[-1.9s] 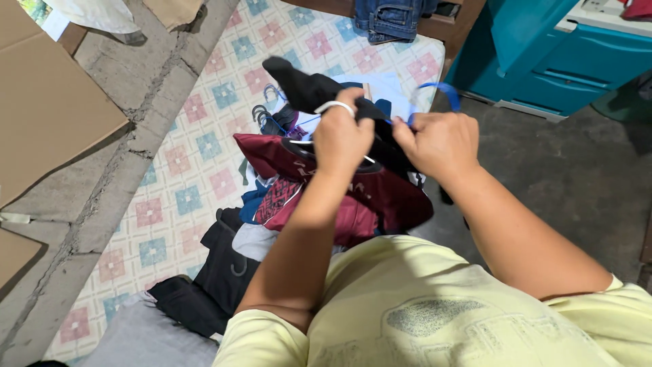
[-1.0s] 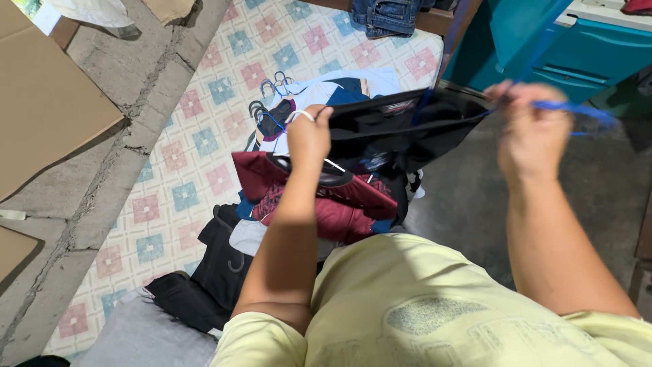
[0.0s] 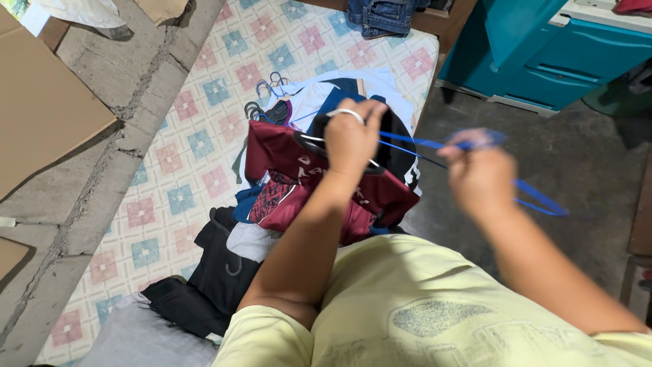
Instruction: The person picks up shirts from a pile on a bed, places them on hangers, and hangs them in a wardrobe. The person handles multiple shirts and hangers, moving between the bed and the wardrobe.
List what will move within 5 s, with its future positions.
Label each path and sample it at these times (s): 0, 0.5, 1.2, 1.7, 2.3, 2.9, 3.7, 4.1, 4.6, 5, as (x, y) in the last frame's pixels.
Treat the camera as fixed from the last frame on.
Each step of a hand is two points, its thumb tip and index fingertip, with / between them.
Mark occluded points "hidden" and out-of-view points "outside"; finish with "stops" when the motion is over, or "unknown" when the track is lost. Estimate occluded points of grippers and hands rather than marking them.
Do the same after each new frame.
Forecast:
black T-shirt: (392, 148) (429, 100) (388, 111) (378, 114) (371, 124) (386, 111) outside outside outside outside
blue wire hanger: (458, 158) (471, 110) (442, 57) (401, 88) (367, 84) (359, 88) outside outside outside hidden
maroon jersey on white hanger: (331, 183) (351, 179) (344, 195) (326, 192) (326, 197) (324, 197) (642, 222) outside outside outside
left hand: (382, 107)/(376, 107) (396, 107)/(398, 75) (355, 85)/(352, 77) (315, 115)/(312, 106) (316, 115)/(312, 107) (328, 97)/(304, 67) unknown
right hand: (451, 152)/(458, 147) (455, 107)/(449, 97) (416, 155)/(421, 142) (493, 94)/(489, 86) (442, 118)/(441, 95) (473, 101)/(470, 92) outside outside outside outside

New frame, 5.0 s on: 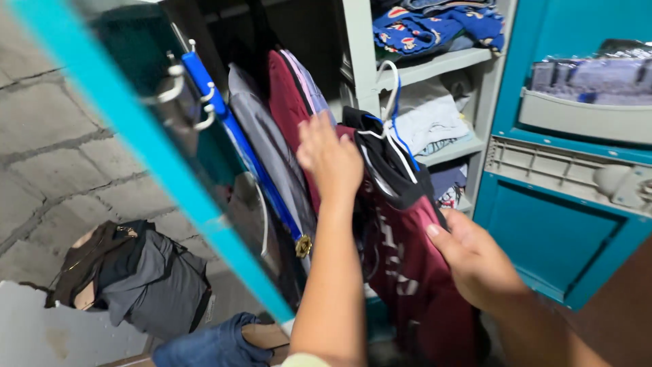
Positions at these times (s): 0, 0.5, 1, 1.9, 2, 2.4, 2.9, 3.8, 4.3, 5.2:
black T-shirt: (413, 178) (416, 183) (349, 113) (359, 107) (361, 110) (356, 122) (350, 131) (362, 156) (362, 156) hidden
blue wire hanger: (399, 141) (370, 78) (329, 44) (336, 43) (337, 43) (336, 52) hidden hidden hidden hidden
maroon jersey on white hanger: (413, 270) (382, 170) (337, 126) (351, 136) (354, 144) (345, 153) (334, 145) (330, 120) (341, 146) hidden
left hand: (346, 141)/(321, 115) (335, 111)/(318, 98) (331, 125)/(305, 111) (335, 67)/(319, 66) (337, 75)/(329, 81) (324, 82)/(318, 83) (318, 85)/(307, 72) (333, 101)/(309, 91) (374, 225)/(362, 206) outside
right hand: (433, 230)/(415, 221) (383, 126)/(380, 129) (325, 55)/(324, 65) (341, 54)/(341, 64) (340, 55)/(339, 64) (341, 64)/(339, 67) (334, 72)/(333, 76) (328, 86)/(324, 92) (424, 199)/(407, 192) outside

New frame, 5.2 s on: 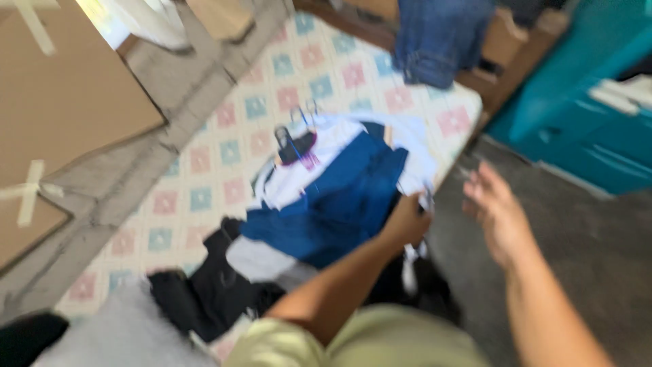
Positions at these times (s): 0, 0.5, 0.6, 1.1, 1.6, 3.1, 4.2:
teal shirt on blue hanger: (306, 226) (322, 199) (321, 201) (334, 198) (325, 188) (346, 245) (346, 264)
left hand: (429, 212)/(424, 191) (364, 213)/(361, 196) (360, 214)/(356, 195) (325, 184)/(321, 171) (347, 175)/(348, 171) (365, 227)/(369, 213) (323, 202)/(324, 199)
right hand: (477, 191)/(481, 169) (389, 215)/(396, 196) (384, 214)/(390, 195) (359, 209)/(367, 193) (362, 173)/(364, 170) (372, 225)/(375, 210) (417, 288)/(410, 286)

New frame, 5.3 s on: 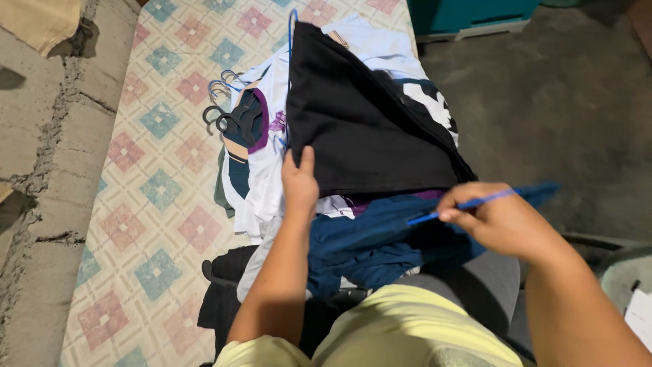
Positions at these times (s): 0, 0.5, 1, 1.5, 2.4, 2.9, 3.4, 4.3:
teal shirt on blue hanger: (407, 234) (391, 234) (411, 240) (404, 243) (418, 232) (415, 251) (396, 255) (391, 249)
black pants on blue hanger: (362, 127) (132, 163) (152, 242) stops
white and purple jersey on black hanger: (306, 189) (306, 189) (306, 189) (362, 148) (378, 140) (386, 151) (444, 174) hidden
left hand: (306, 146)/(303, 141) (146, 191)/(80, 220) (315, 166)/(285, 158) (272, 173)/(253, 178) (385, 183)/(375, 170) (393, 184)/(379, 180) (412, 159)/(424, 147) unknown
right hand: (441, 217)/(444, 217) (405, 207)/(415, 204) (423, 231)/(429, 224) (422, 238)/(428, 231) (420, 257)/(425, 249) (421, 260)/(422, 252) (436, 245)/(440, 240) (429, 239)/(431, 236)

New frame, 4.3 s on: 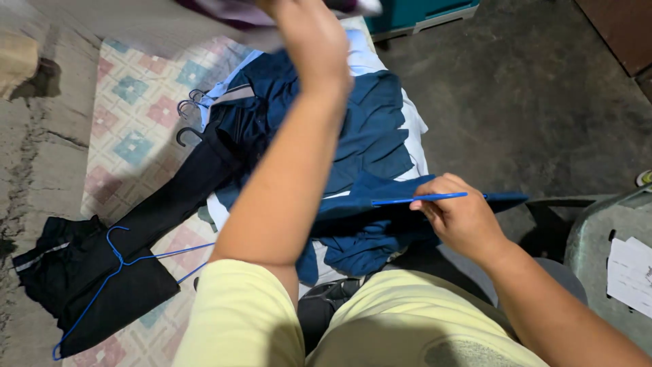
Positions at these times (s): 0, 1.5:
right hand: (419, 205)/(420, 202) (400, 189)/(404, 169)

